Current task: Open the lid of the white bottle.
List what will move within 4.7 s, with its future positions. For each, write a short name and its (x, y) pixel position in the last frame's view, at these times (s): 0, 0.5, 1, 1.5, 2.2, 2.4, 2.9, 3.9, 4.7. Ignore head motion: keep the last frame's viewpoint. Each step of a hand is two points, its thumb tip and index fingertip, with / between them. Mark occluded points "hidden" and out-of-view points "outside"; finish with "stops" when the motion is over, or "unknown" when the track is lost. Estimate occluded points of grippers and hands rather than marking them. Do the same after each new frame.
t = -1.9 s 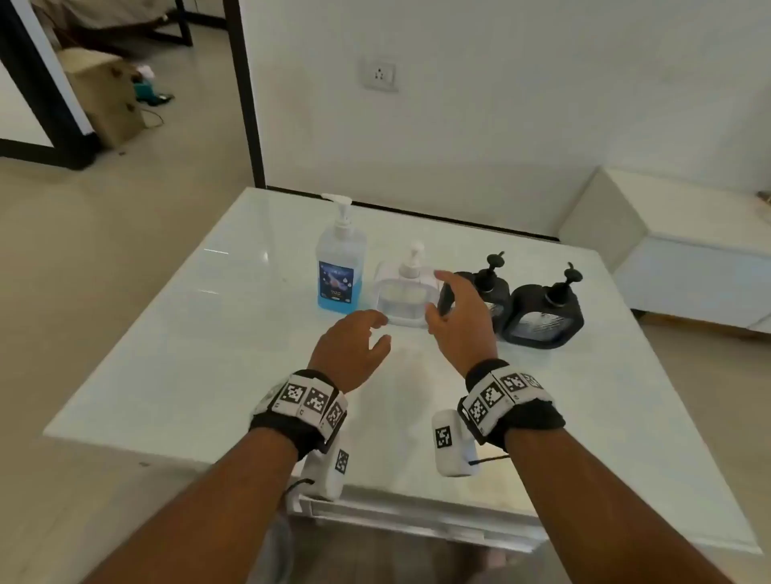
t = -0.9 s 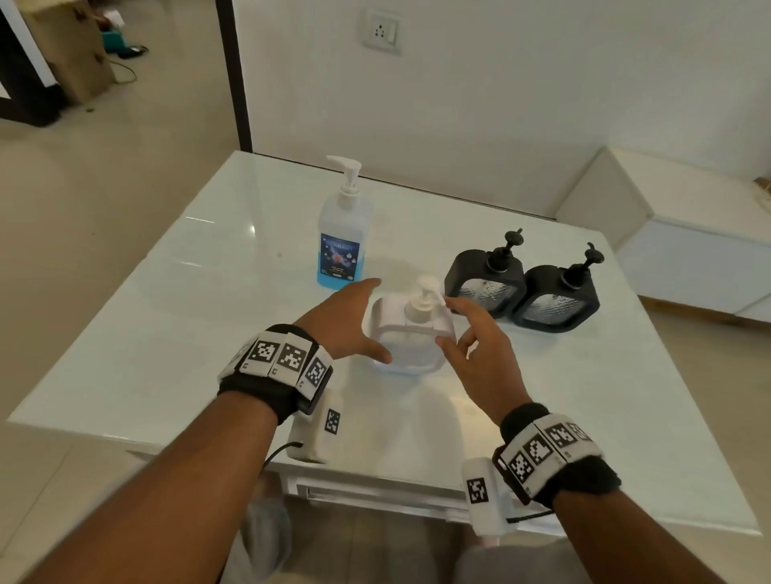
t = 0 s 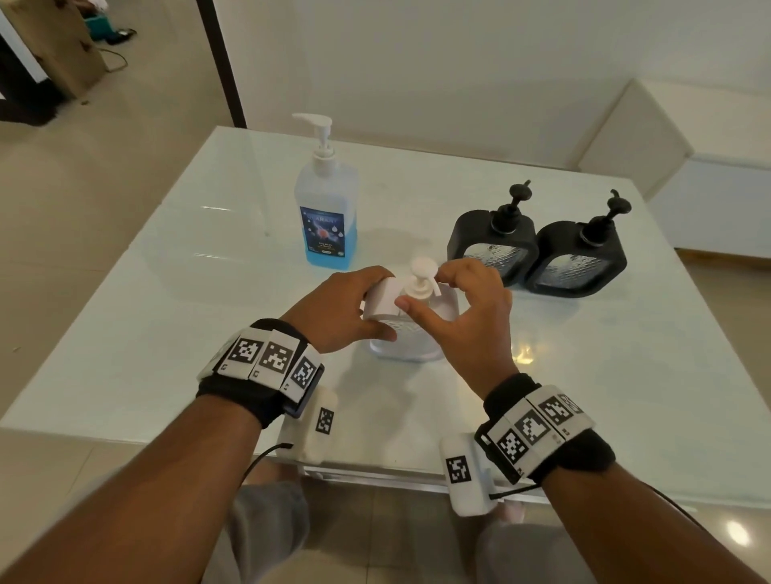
white pump lid: (420, 278) (416, 280) (418, 282) (418, 282) (415, 283) (416, 281) (417, 283) (416, 284) (452, 257)
left hand: (398, 332)/(397, 284) (394, 338)/(389, 292) (393, 341)/(390, 294) (392, 342)/(390, 292) (391, 342)/(390, 294) (392, 342)/(390, 293) (393, 342)/(390, 295) stops
right hand: (404, 297)/(429, 283) (402, 302)/(421, 255) (399, 306)/(438, 245) (404, 305)/(422, 277) (402, 309)/(423, 269) (401, 304)/(423, 272) (393, 308)/(421, 273) (403, 311)/(424, 277) (437, 267)/(455, 240)

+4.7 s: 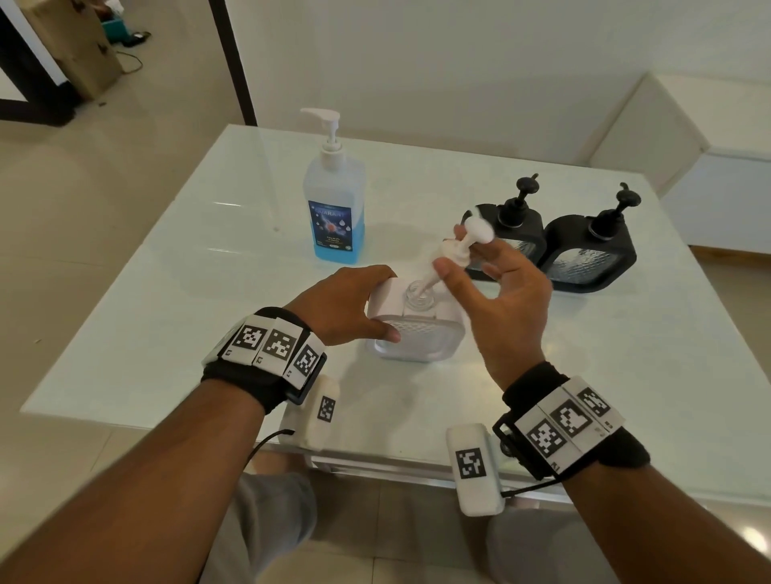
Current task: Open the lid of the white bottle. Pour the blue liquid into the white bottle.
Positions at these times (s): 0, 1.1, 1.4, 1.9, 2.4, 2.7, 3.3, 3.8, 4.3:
white pump lid: (458, 249) (569, 318) (555, 321) (573, 320) (569, 319) (564, 319) (570, 339) (566, 323) (575, 321)
left hand: (401, 335)/(396, 293) (390, 348)/(387, 292) (391, 347)/(386, 293) (389, 344)/(382, 299) stops
right hand: (443, 260)/(461, 233) (533, 315)/(561, 321) (522, 323)/(555, 322) (547, 327)/(585, 328) (540, 326)/(574, 327) (534, 327)/(567, 330) (554, 301)/(581, 331) (546, 327)/(568, 332) (559, 328)/(581, 331)

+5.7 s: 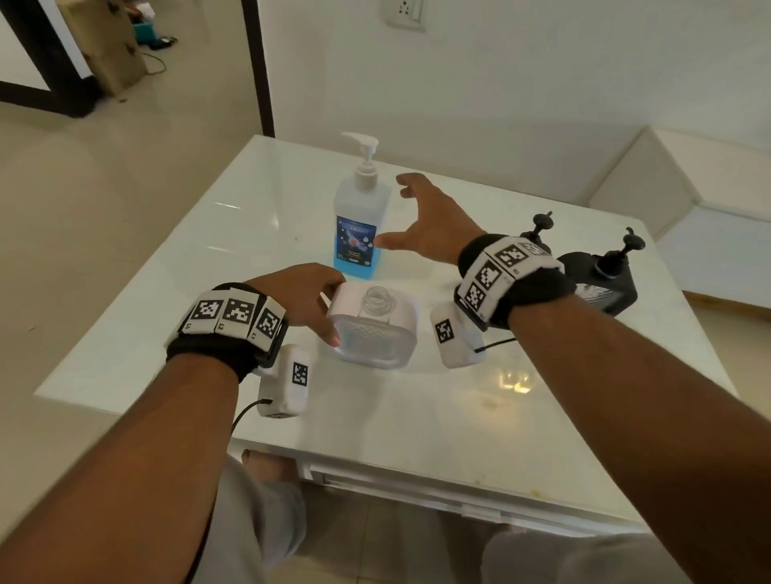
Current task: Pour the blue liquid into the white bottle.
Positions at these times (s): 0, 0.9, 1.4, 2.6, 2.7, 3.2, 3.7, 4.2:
white square bottle: (372, 328) (354, 325) (368, 326) (466, 282) (467, 283) (481, 282) (469, 283) (465, 284)
clear pump bottle of blue liquid: (360, 224) (432, 284) (502, 346) (511, 353) (511, 353) (513, 353) (511, 355) (521, 355)
left hand: (339, 346)/(348, 300) (312, 336)/(330, 298) (334, 338)/(343, 299) (483, 282)/(468, 196) (491, 285)/(467, 204) (482, 275)/(469, 203) (470, 280)/(432, 220) (478, 297)/(437, 228)
right hand: (375, 240)/(398, 181) (437, 298)/(452, 245) (517, 364)/(532, 298) (570, 275)/(532, 273) (565, 280)/(536, 278) (567, 253)/(525, 277) (563, 255)/(540, 286) (544, 249)/(510, 254)

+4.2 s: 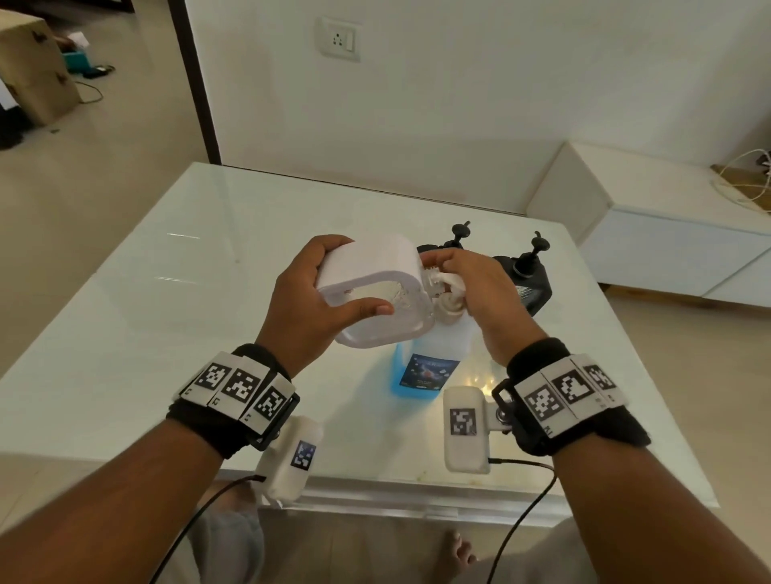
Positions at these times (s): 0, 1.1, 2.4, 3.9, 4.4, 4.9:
left hand: (390, 302)/(351, 243) (383, 289)/(356, 239) (385, 291)/(361, 242) (383, 289)/(364, 235) stops
right hand: (452, 255)/(422, 262) (459, 234)/(445, 261) (451, 247)/(444, 274) (452, 244)/(451, 276) (451, 245)/(450, 280) (451, 236)/(442, 275)

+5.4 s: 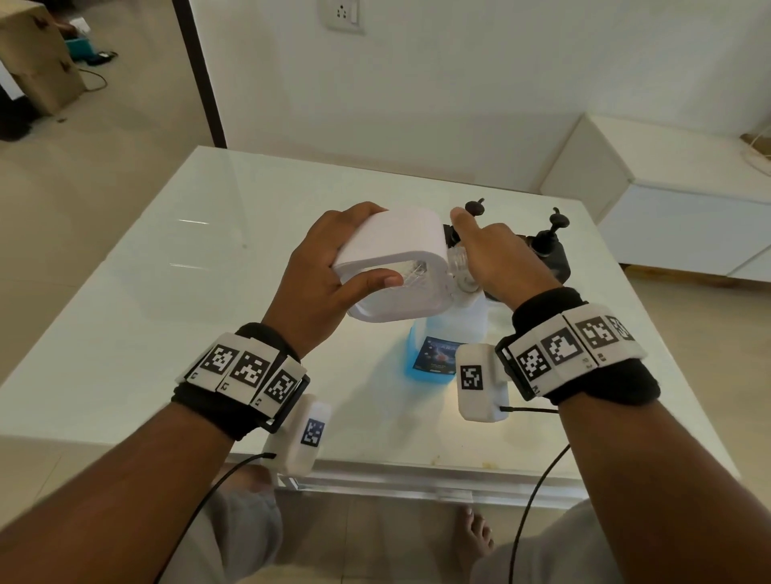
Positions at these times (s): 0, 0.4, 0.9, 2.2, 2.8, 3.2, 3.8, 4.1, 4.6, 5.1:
left hand: (392, 268)/(374, 210) (394, 271)/(376, 212) (376, 248)/(371, 210) stops
right hand: (474, 220)/(468, 229) (470, 224)/(458, 233) (462, 194)/(451, 228) (457, 205)/(442, 232) (460, 207)/(441, 227) (461, 195)/(444, 234) (453, 210)/(457, 221) (466, 210)/(462, 235) (471, 220)/(458, 239) (461, 219)/(451, 240)

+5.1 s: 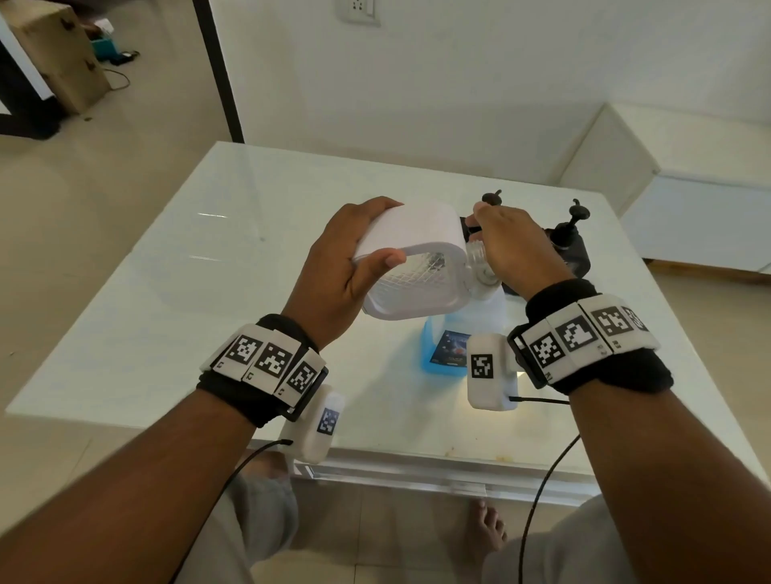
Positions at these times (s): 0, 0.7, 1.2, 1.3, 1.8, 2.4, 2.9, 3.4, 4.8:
right hand: (478, 210)/(467, 232) (483, 226)/(469, 235) (477, 205)/(459, 236) (473, 206)/(454, 234) (477, 207)/(465, 232) (479, 208)/(460, 231) (473, 197)/(459, 230) (473, 191)/(454, 224) (477, 187)/(457, 226)

